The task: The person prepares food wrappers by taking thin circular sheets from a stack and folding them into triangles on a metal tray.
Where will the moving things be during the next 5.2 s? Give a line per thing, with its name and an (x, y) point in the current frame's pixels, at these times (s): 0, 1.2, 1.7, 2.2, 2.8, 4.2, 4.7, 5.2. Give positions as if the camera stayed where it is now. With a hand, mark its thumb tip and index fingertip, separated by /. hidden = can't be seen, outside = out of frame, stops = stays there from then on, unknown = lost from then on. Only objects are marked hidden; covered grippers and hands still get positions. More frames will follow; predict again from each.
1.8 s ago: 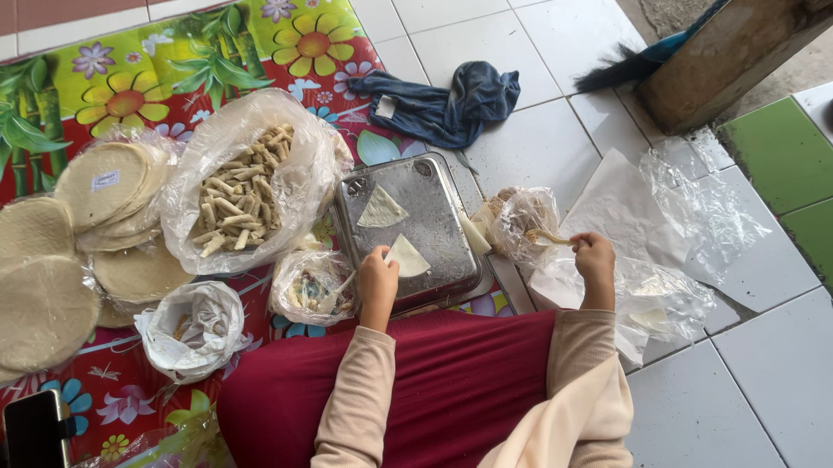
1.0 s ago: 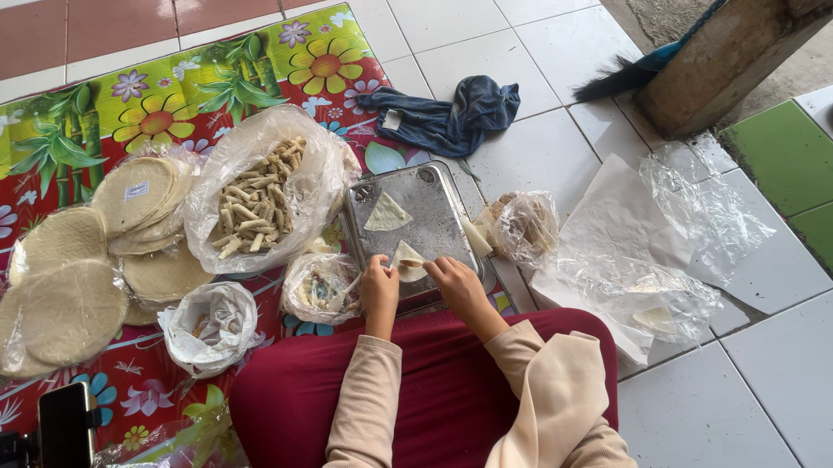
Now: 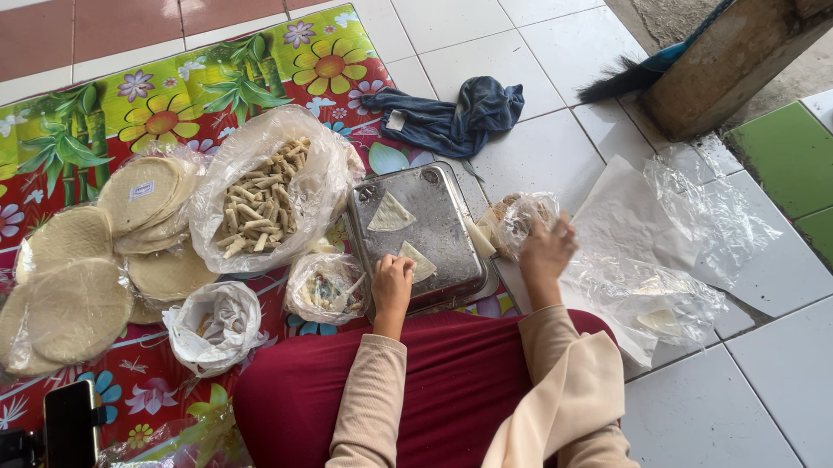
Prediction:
left hand: (412, 270)/(411, 264) (412, 268)/(409, 264) (411, 262)/(405, 259) (409, 261)/(407, 260) (409, 260)/(407, 258) (409, 267)/(402, 238) (409, 258)/(399, 232) (413, 255)/(399, 230)
right hand: (534, 237)/(534, 226) (417, 274)/(415, 264) (417, 259)/(421, 260) (415, 257)/(420, 255) (416, 258)/(417, 257) (417, 252)/(413, 244) (418, 259)/(410, 236) (420, 261)/(412, 236)

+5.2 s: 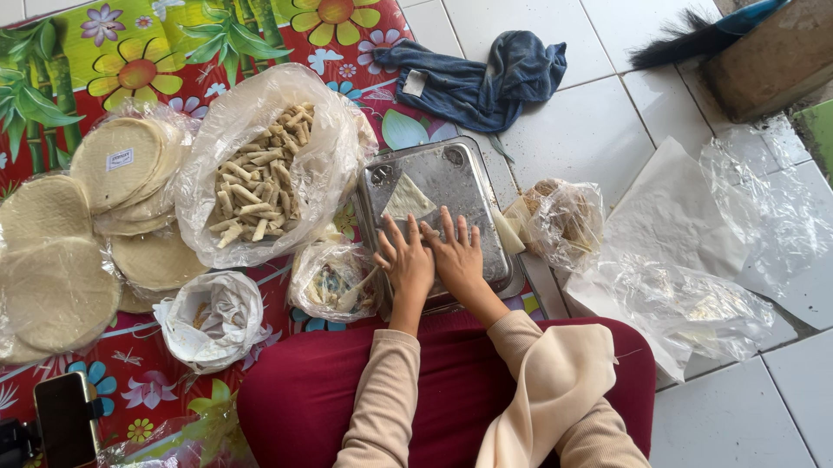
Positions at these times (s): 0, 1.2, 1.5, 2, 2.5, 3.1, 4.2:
left hand: (424, 244)/(409, 214) (422, 236)/(417, 226) (425, 238)/(417, 231) (423, 243)/(420, 233) (420, 245)/(422, 238) (423, 243)/(421, 238) (418, 239)/(418, 232)
right hand: (431, 250)/(424, 222) (557, 245)/(550, 235) (509, 245)/(488, 222) (505, 266)/(475, 240) (478, 252)/(441, 226) (438, 244)/(428, 228) (431, 235)/(428, 232)

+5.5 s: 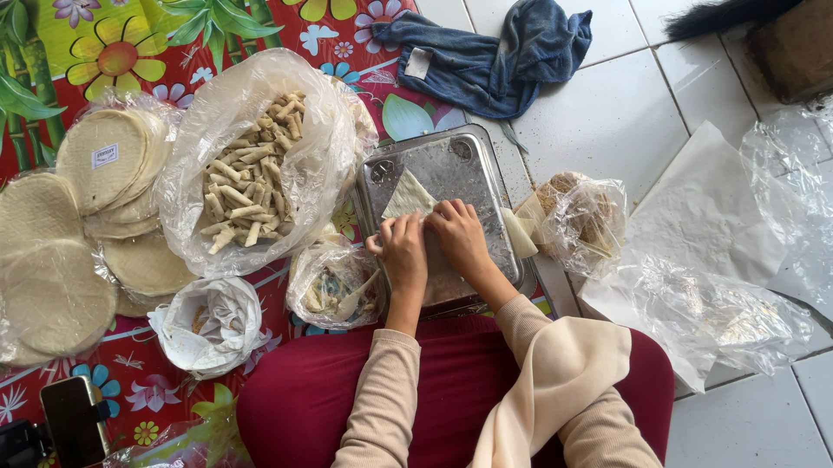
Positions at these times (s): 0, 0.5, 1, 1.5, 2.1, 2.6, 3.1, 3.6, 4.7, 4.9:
small wooden spoon: hidden hidden hidden hidden hidden hidden (589, 245) (612, 244) (589, 237) (481, 257)
triangular pastry wrapper: (409, 195) (409, 195) (409, 195) (409, 195) (413, 205) (427, 255) (423, 259) stops
left hand: (421, 225)/(417, 213) (420, 220)/(418, 215) (424, 216)/(419, 211) (317, 197)/(298, 188) (405, 210)/(401, 211) (408, 268)/(400, 264) (406, 271)/(393, 263) stops
right hand: (432, 226)/(431, 220) (429, 219)/(431, 215) (439, 195)/(444, 191) (578, 177)/(572, 171) (587, 248)/(597, 245) (591, 243)/(600, 239) (605, 236)/(594, 231) (652, 249)/(641, 238) (625, 231)/(615, 224) (519, 245)/(509, 237)

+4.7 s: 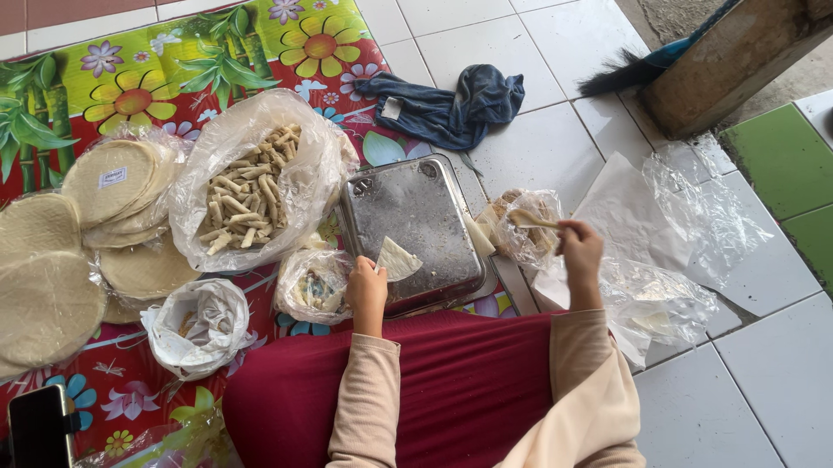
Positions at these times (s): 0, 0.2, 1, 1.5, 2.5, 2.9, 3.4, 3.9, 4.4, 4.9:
small wooden spoon: (536, 225) (451, 243) (413, 258) (560, 238) stops
left hand: (383, 267)/(370, 266) (384, 271)/(370, 265) (392, 264)/(382, 259) (396, 269)/(395, 264) (389, 268)/(392, 260) (392, 271)/(391, 257) (397, 279)/(393, 265) (393, 259)/(385, 254) (394, 259)/(391, 258) (391, 258)/(394, 254)
right hand: (566, 227)/(557, 222) (482, 242)/(474, 236) (439, 262)/(430, 254) (593, 233)/(586, 231) (408, 264)/(411, 261) (399, 280)/(398, 265) (404, 273)/(404, 267) (400, 266)/(401, 258) (402, 259)/(403, 257) (403, 259)/(401, 256)

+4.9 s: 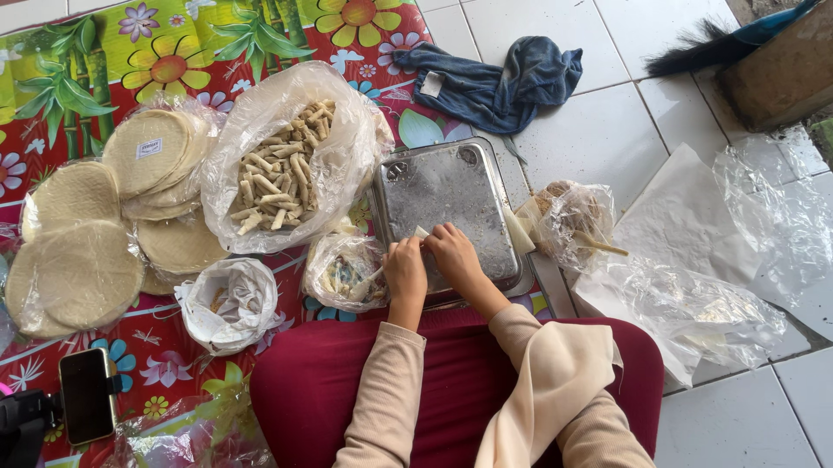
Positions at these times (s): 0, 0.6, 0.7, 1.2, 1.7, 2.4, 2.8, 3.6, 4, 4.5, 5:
triangular pastry wrapper: (422, 237) (421, 234) (419, 233) (419, 233) (419, 234) (419, 233) (419, 232) (419, 231) (420, 230) (390, 191) hidden
left hand: (417, 246)/(420, 242) (418, 254)/(419, 249) (417, 249)/(419, 245) (415, 248)/(418, 244) (417, 247)/(416, 247) (418, 241)/(417, 241) (418, 254)/(414, 226) (455, 249)/(409, 206) (431, 243)/(416, 210) (391, 196)/(395, 206) (382, 193)/(377, 184)
right hand: (429, 248)/(427, 244) (430, 246)/(426, 242) (429, 249)/(425, 242) (428, 247)/(427, 241) (429, 247)/(425, 238) (431, 241)/(426, 233) (428, 241)/(425, 231) (484, 198)/(479, 181) (482, 191)/(477, 176) (480, 191)/(476, 180) (525, 235)/(524, 229)

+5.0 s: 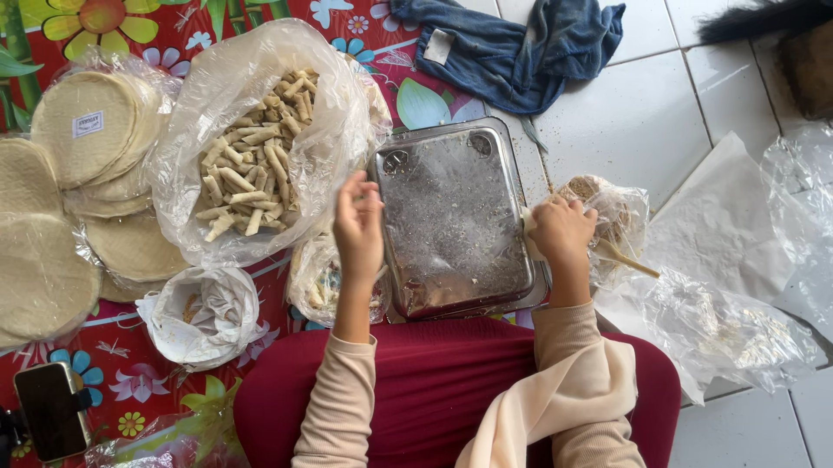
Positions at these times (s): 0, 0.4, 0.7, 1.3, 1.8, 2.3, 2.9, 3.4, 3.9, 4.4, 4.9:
triangular pastry wrapper: (530, 224) (476, 226) (422, 213) (435, 199) (415, 217) (408, 204) (408, 204) (416, 215) (412, 206) (431, 209) (441, 180)
triangular pastry wrapper: hidden hidden hidden (530, 223) (470, 215) (435, 220) (430, 229) (472, 240) (448, 176) stops
left hand: (375, 190)/(370, 174) (455, 225)/(456, 206) (419, 215)/(412, 207) (419, 206)/(418, 192) (411, 212)/(397, 195) (419, 224)/(413, 212) (398, 226)/(383, 215) (408, 232)/(394, 222) (408, 207)/(398, 184) (413, 216)/(413, 189) (412, 208)/(421, 202)
right hand: (537, 230)/(536, 222) (489, 217)/(484, 203) (482, 200)/(490, 178) (537, 206)/(537, 204) (496, 222)/(482, 204) (459, 224)/(455, 207) (456, 225)/(448, 219) (471, 222)/(465, 220) (455, 199)/(451, 178) (444, 213)/(444, 210) (450, 210)/(449, 193)

